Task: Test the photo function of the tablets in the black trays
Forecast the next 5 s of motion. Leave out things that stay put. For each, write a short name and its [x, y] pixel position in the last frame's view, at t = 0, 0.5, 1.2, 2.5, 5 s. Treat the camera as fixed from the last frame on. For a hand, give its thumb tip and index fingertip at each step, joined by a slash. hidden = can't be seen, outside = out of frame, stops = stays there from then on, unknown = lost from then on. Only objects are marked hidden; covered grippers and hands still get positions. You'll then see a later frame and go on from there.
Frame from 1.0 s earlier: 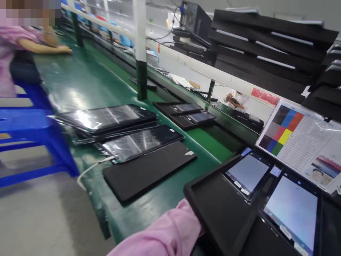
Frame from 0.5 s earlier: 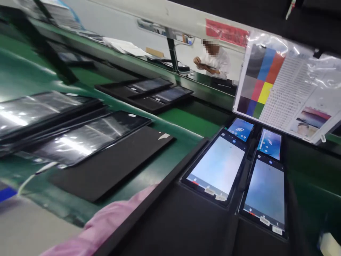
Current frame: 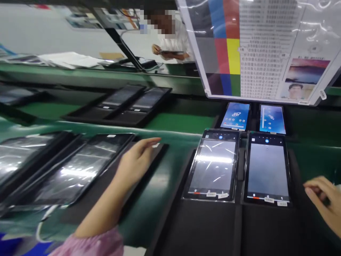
left hand: [156, 145]/[159, 143] [205, 132]/[203, 129] [205, 137]/[201, 130] [225, 129]/[216, 120] [191, 160]/[191, 149]
right hand: [305, 195]/[305, 193] [287, 144]/[281, 140] [290, 150]/[284, 143] [288, 149]/[281, 142] [280, 139]/[281, 145]

